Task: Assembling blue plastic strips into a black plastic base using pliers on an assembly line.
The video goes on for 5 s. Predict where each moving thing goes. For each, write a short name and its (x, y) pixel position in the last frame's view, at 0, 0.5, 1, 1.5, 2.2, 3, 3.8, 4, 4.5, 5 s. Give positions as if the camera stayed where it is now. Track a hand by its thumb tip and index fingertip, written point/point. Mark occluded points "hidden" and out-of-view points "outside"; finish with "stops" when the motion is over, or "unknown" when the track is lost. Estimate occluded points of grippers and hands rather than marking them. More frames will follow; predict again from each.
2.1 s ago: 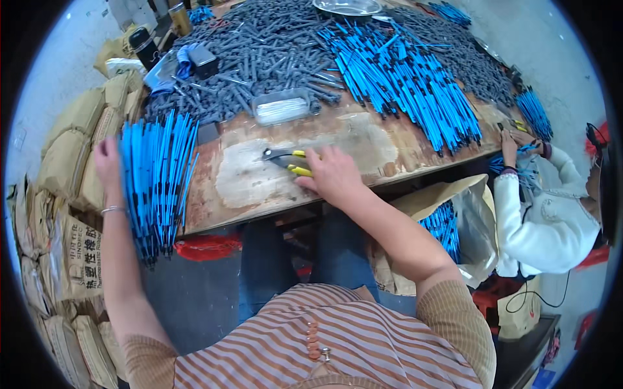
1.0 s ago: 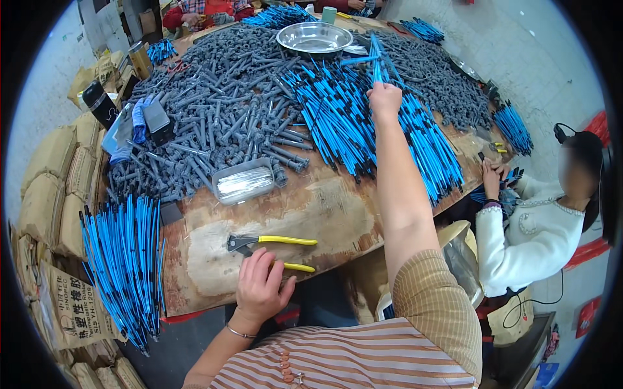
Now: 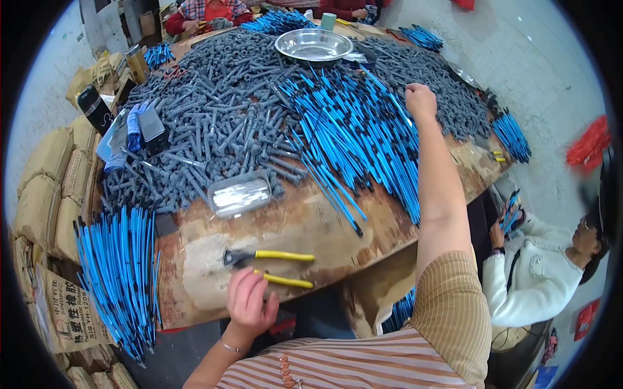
bundle of blue ribs with black joints: hidden hidden hidden (360, 206) (270, 261) (256, 284) (252, 299) (248, 310) (243, 322) (265, 281)
blue rib with black joints: (394, 97) (393, 61) (346, 204) hidden hidden hidden hidden hidden hidden hidden
blue rib with black joints: hidden hidden hidden hidden (329, 222) (353, 197) hidden hidden hidden hidden
left hand: (272, 292)/(264, 280) (281, 296)/(268, 284) (268, 284)/(259, 273) (251, 278)/(243, 269) (242, 255)/(250, 248) (236, 267)/(244, 260) (243, 303)/(247, 287) (242, 319)/(249, 310) (233, 325)/(241, 321) (249, 279)/(258, 276)
right hand: (408, 89)/(409, 89) (387, 56)/(393, 56) (366, 152)/(347, 154) (348, 195)/(358, 189) (293, 274)/(297, 259) (331, 161)/(338, 159) (284, 184)/(294, 158) (289, 176)/(293, 156) (305, 118)/(307, 111) (382, 148)/(383, 146)

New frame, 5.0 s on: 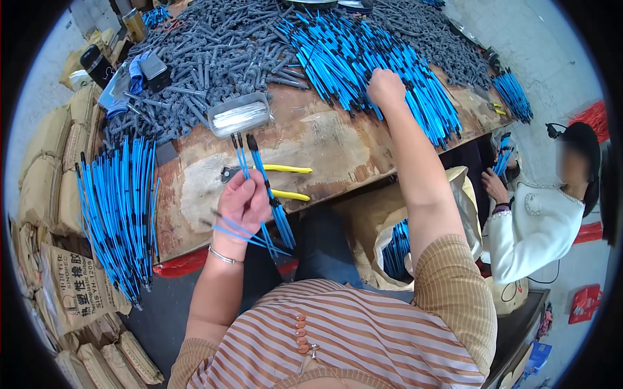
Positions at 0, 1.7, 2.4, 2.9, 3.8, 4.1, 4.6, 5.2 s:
bundle of blue ribs with black joints: (261, 190) (278, 184) (271, 202) (270, 193) (281, 202) (274, 219) (272, 192) (284, 224)
blue rib with black joints: hidden hidden (414, 98) (425, 52) hidden hidden hidden hidden
blue rib with black joints: hidden hidden hidden hidden (412, 106) (407, 105) (333, 154) hidden
left hand: (245, 187)/(254, 184) (264, 174)/(272, 158) (249, 208)/(255, 187) (246, 184)/(257, 176) (278, 213)/(276, 191) (263, 229)/(267, 212) (254, 174)/(258, 166) (285, 227)/(286, 207)
right hand: (377, 80)/(379, 79) (320, 200)/(325, 195) (410, 91)/(416, 91) (425, 70)/(431, 65) (407, 90)/(406, 88) (403, 92)/(403, 88) (355, 164)/(344, 144) (396, 104)/(401, 99)

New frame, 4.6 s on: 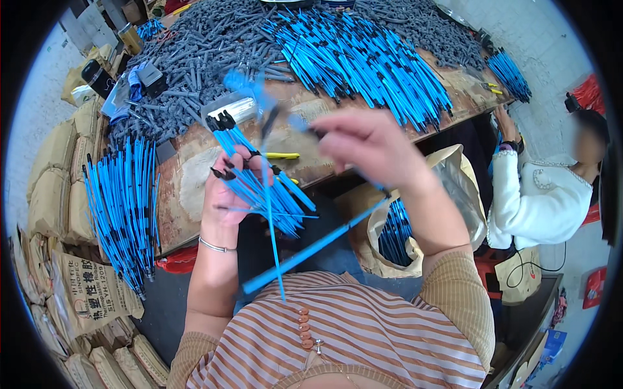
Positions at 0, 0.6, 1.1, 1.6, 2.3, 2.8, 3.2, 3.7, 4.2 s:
yellow-handled pliers: (267, 166) (267, 166) (267, 166) (267, 166) (267, 166) (267, 166) (267, 166) (246, 166) (243, 154)
bundle of blue ribs with black joints: (259, 173) (265, 199) (263, 188) (275, 166) (271, 157) (249, 212) (250, 269) (234, 224) (230, 219)
blue rib with black joints: hidden hidden (398, 77) (310, 155) hidden hidden hidden hidden hidden
left hand: (241, 157)/(245, 150) (266, 201)/(266, 182) (248, 187)/(258, 168) (259, 160)/(268, 143) (272, 142)/(272, 128) (257, 202)/(261, 193) (259, 242)/(261, 234) (230, 208)/(234, 203) (229, 206)/(235, 199)
right hand: (330, 136)/(319, 120) (385, 87)/(390, 82) (393, 77)/(400, 74) (314, 173)/(317, 171) (376, 72)/(382, 66) (360, 51)/(366, 46) (232, 253)/(210, 238) (263, 167)/(253, 150) (237, 100)/(235, 96)

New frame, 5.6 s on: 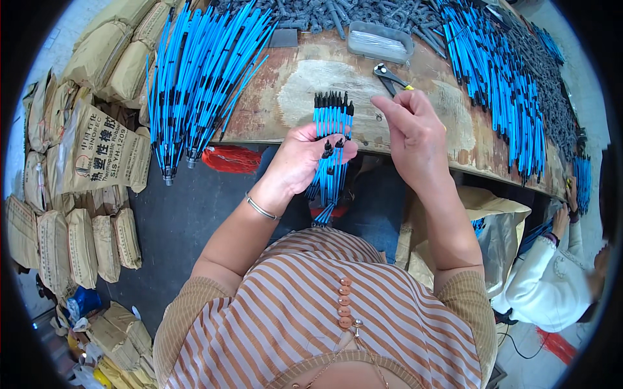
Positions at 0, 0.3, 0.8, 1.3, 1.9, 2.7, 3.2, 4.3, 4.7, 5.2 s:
bundle of blue ribs with black joints: (332, 148) (331, 148) (332, 151) (331, 150) (332, 153) (331, 156) (333, 155) (332, 153) (328, 160) (332, 166)
thin metal wire: (364, 102) (361, 102) (357, 99) (351, 99) (346, 102) (339, 111) (337, 111) (334, 109) (326, 120) (337, 116)
left hand: (339, 134)/(346, 128) (339, 136)/(347, 129) (340, 137)/(347, 132) (340, 138)/(347, 131) (339, 141)/(348, 135) (338, 148)/(349, 140) (341, 152)/(350, 144) (337, 152)/(347, 142) (340, 162)/(350, 156) (345, 158)/(353, 152)
right hand: (394, 116)/(378, 98) (391, 115)/(374, 100) (391, 110)/(371, 98) (384, 110)/(365, 98) (382, 110)/(365, 100) (367, 114)/(358, 109) (378, 82)/(372, 51) (342, 203)/(344, 199) (408, 242)/(406, 244) (320, 241)/(323, 243)

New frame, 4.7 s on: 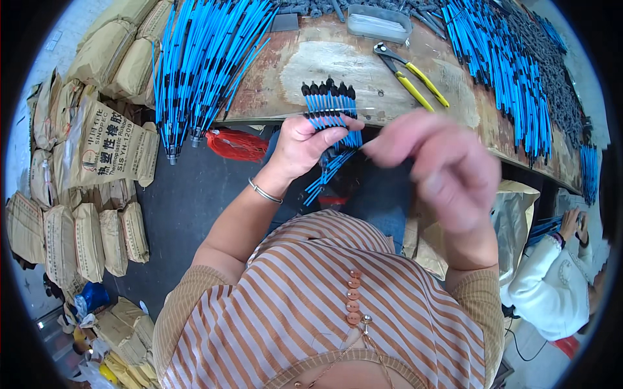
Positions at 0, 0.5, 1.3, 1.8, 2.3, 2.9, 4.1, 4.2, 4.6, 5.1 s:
thin metal wire: (329, 92) (340, 89) (340, 97) (343, 99) (344, 97) (345, 95) (328, 97) (325, 97) (330, 97) (327, 102)
thin metal wire: hidden hidden (388, 106) (385, 102) (363, 119) (338, 114) (326, 119) (323, 118) (323, 118) (327, 126)
right hand: (412, 190)/(411, 195) (323, 211)/(327, 214) (402, 116)/(404, 107) (398, 113)/(400, 103) (394, 108)/(394, 99) (386, 99)/(387, 91) (364, 109)/(359, 83) (359, 111)/(352, 84) (356, 109)/(348, 84) (351, 111)/(340, 85)

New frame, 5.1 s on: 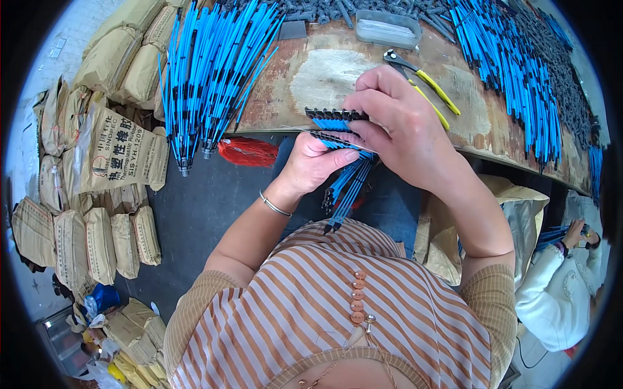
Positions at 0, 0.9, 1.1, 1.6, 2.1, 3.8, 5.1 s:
bundle of blue ribs with black joints: (343, 154) (349, 142) (338, 114) (324, 187) (324, 170) (342, 166) (343, 167)
thin metal wire: (337, 115) (351, 104) (329, 57) (315, 190) (320, 186) (342, 180) (342, 180)
thin metal wire: (337, 140) (349, 126) (339, 150) (303, 240) (307, 233) (326, 226) (323, 221)
thin metal wire: hidden hidden hidden hidden (373, 26) (391, 112) (380, 105)
left hand: (356, 154)/(364, 143) (360, 143)/(370, 134) (350, 109)/(357, 98) (331, 187)/(346, 176) (330, 195)/(330, 184) (352, 191)/(355, 178) (353, 196)/(354, 183)
right hand: (361, 127)/(349, 102) (404, 101)/(399, 82) (465, 72)/(460, 52) (437, 54)/(438, 44) (386, 27)/(384, 23) (406, 120)/(401, 113) (397, 110)/(392, 105)

